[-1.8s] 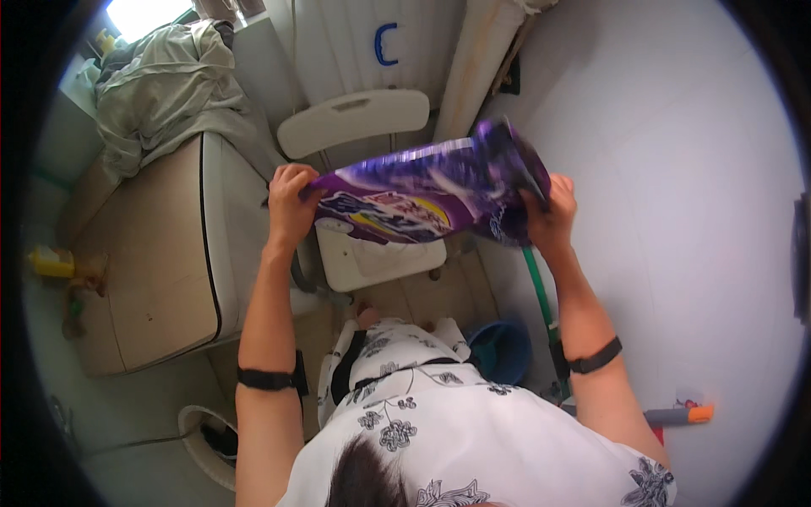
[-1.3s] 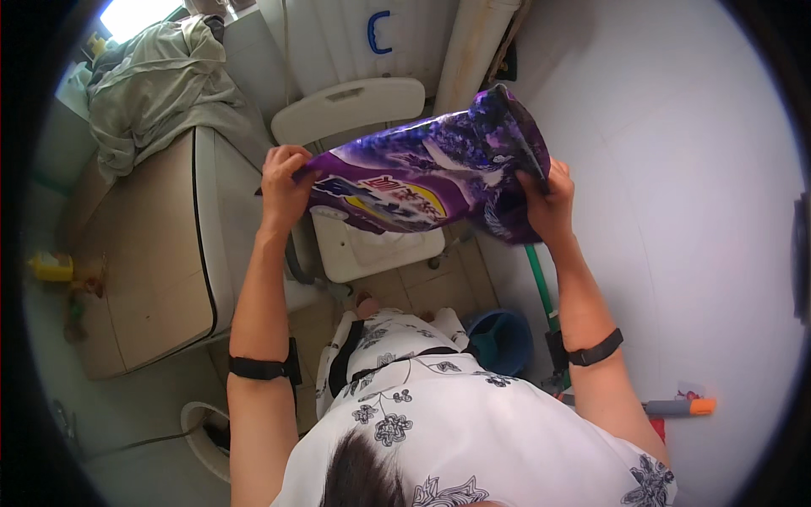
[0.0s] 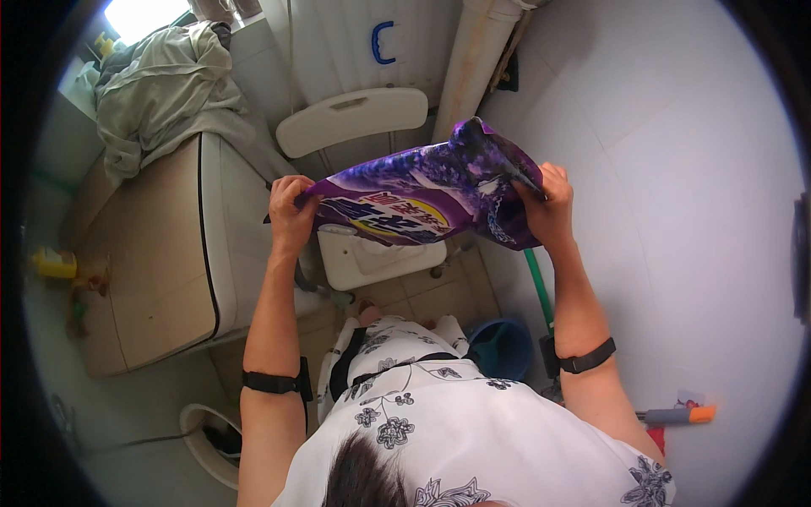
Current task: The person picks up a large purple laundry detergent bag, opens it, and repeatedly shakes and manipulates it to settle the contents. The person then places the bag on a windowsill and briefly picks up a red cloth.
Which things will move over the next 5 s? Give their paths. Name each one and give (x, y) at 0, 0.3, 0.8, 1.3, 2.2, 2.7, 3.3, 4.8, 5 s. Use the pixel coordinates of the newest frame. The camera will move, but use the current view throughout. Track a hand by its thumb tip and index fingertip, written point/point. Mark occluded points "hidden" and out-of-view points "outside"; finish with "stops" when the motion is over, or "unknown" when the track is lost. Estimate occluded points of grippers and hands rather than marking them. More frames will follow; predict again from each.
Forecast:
large purple laundry detergent bag: (421, 193) (422, 188) (385, 178) (400, 195) (429, 185) (425, 193) (436, 185) (430, 174) (431, 173)
left hand: (314, 194)/(308, 190) (311, 208)/(304, 198) (302, 198)/(295, 189) (332, 197)/(323, 187) (368, 179)/(355, 169) (368, 182)/(356, 176) (365, 179)/(352, 174) (358, 173)/(348, 166) (355, 172)/(346, 164)
right hand: (515, 184)/(523, 183) (500, 181)/(502, 168) (450, 137)/(452, 124) (495, 159)/(508, 163) (539, 154)/(541, 158) (527, 177)/(532, 174) (530, 177)/(540, 184) (520, 161)/(529, 159) (519, 161)/(527, 159)

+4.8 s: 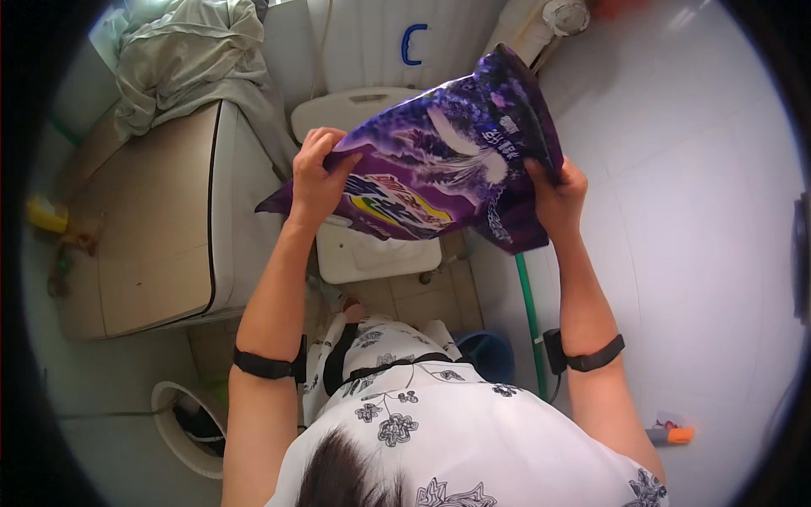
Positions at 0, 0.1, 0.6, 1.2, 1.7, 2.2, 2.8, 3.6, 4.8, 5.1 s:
large purple laundry detergent bag: (433, 162) (435, 161) (432, 164) (426, 169) (427, 172) (426, 164) (404, 182) (415, 196) (429, 188) (424, 185)
left hand: (356, 154)/(346, 145) (353, 153)/(345, 142) (352, 159)/(343, 148) (349, 160)/(339, 150) (354, 155)/(344, 160) (350, 155)/(340, 169) (363, 167)/(368, 159) (405, 203)/(408, 163) (314, 194)/(304, 190) (316, 201)/(307, 198)
right hand: (530, 161)/(539, 160) (528, 160)/(537, 160) (526, 163)/(534, 158) (517, 163)/(523, 154) (509, 165)/(517, 156) (524, 192)/(527, 177) (418, 211)/(451, 172) (433, 194)/(439, 186) (470, 176)/(480, 165) (465, 184)/(483, 165)

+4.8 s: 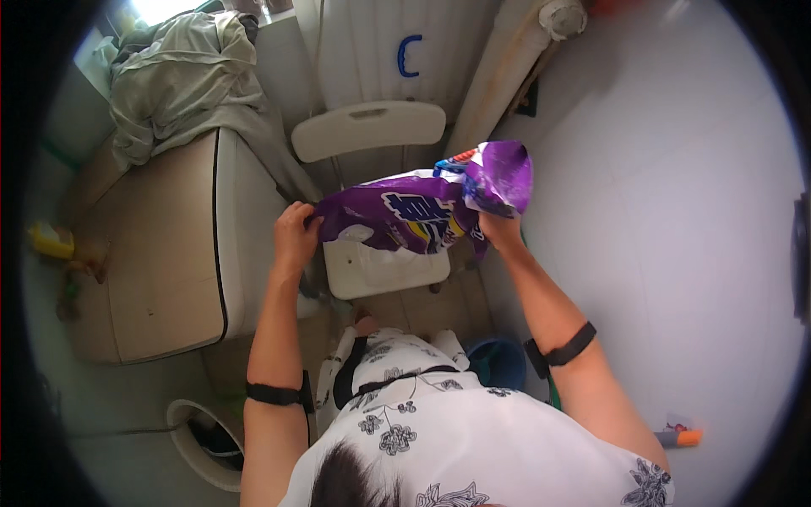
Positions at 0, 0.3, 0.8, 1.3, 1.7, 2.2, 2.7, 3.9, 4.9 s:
large purple laundry detergent bag: (431, 207) (426, 204) (400, 208) (399, 214) (411, 207) (414, 206) (417, 205) (420, 208) (430, 206)
left hand: (319, 217)/(309, 214) (321, 224)/(311, 221) (308, 254)/(300, 253) (307, 259)/(298, 261) (309, 251)/(299, 253) (314, 250)/(305, 251) (315, 250)/(307, 249) (316, 250)/(306, 250) (321, 249)/(314, 248)
right hand: (471, 191)/(481, 180) (467, 200)/(484, 180) (434, 196)/(449, 187) (444, 185)/(441, 184) (448, 176)/(459, 172) (471, 176)/(460, 165) (450, 199)/(472, 162) (480, 182)/(459, 182) (484, 177)/(468, 173)

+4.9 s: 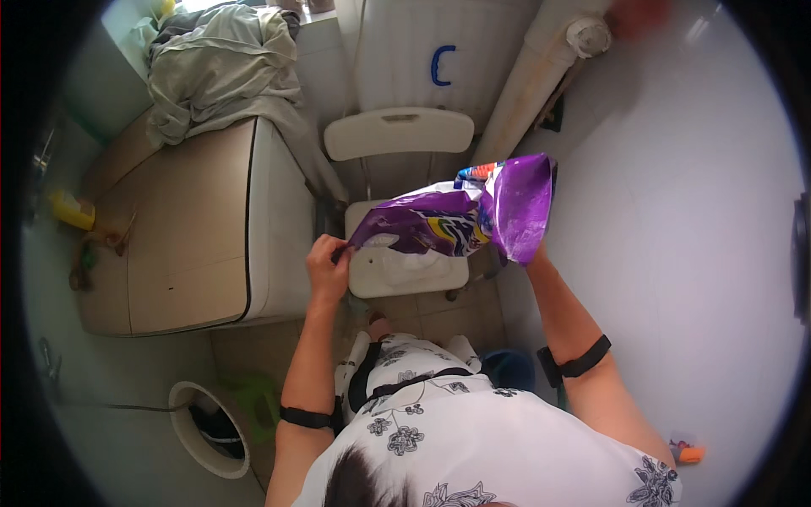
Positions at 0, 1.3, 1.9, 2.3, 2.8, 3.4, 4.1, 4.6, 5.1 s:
large purple laundry detergent bag: (461, 217) (395, 199) (414, 204) (467, 222) (494, 229) (468, 226) (351, 277) (337, 280) (335, 279)
left hand: (349, 249)/(342, 247) (321, 247)/(315, 244) (324, 242)/(316, 244) (354, 223)/(346, 222) (383, 208)/(376, 203) (358, 225)/(352, 222) (330, 291)/(321, 275) (316, 296)/(302, 279) (310, 290)/(303, 276)
right hand: (516, 192)/(500, 187) (437, 181)/(441, 174) (461, 193)/(469, 186) (521, 217)/(530, 208) (540, 226)/(547, 218) (519, 220)/(526, 214) (344, 274)/(339, 267) (316, 280)/(318, 276) (325, 283)/(322, 276)

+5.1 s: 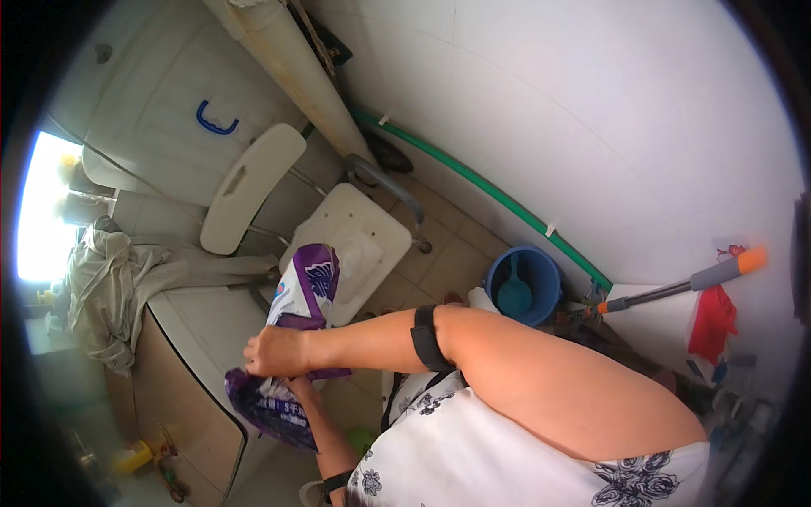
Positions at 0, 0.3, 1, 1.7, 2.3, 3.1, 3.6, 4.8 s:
large purple laundry detergent bag: (291, 345) (287, 342) (282, 340) (284, 333) (283, 329) (289, 329) (290, 324) (295, 341)
left hand: (294, 359)/(283, 353) (289, 353)/(279, 347) (281, 350)/(271, 345) (279, 349)/(272, 345) (275, 344)/(271, 337) (281, 342)/(279, 332) (284, 340)/(285, 328) (294, 370)/(289, 362)
right hand: (268, 369)/(262, 366) (257, 367)/(255, 362) (258, 351)/(251, 347) (263, 338)/(255, 332) (258, 343)/(249, 338) (268, 342)/(253, 332) (267, 332)/(257, 322) (280, 366)/(268, 358)

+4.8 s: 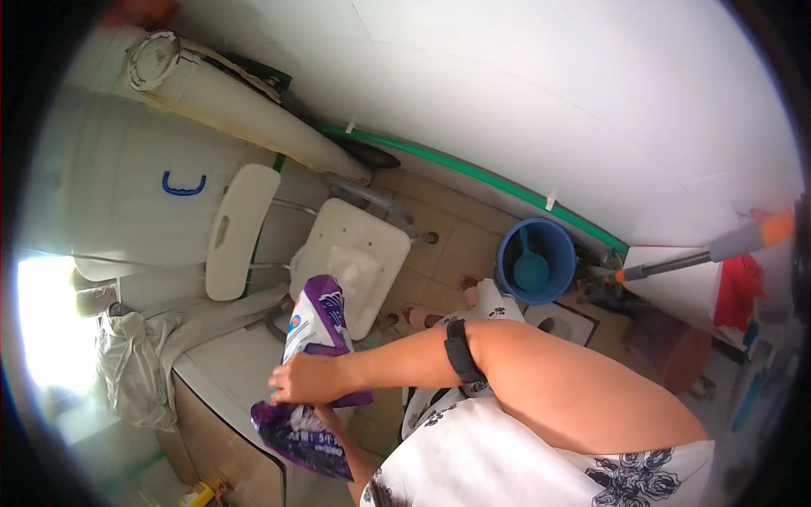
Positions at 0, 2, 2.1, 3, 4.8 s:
large purple laundry detergent bag: (310, 374) (305, 379) (304, 378) (301, 372) (273, 266)
left hand: (320, 395)/(315, 388) (307, 399)/(305, 388) (307, 399)/(305, 388) (302, 393)/(300, 382) (295, 379)/(285, 372)
right hand: (295, 408)/(283, 403) (292, 398)/(269, 393) (293, 397)/(269, 391) (286, 388)/(269, 380) (285, 225)/(281, 219)

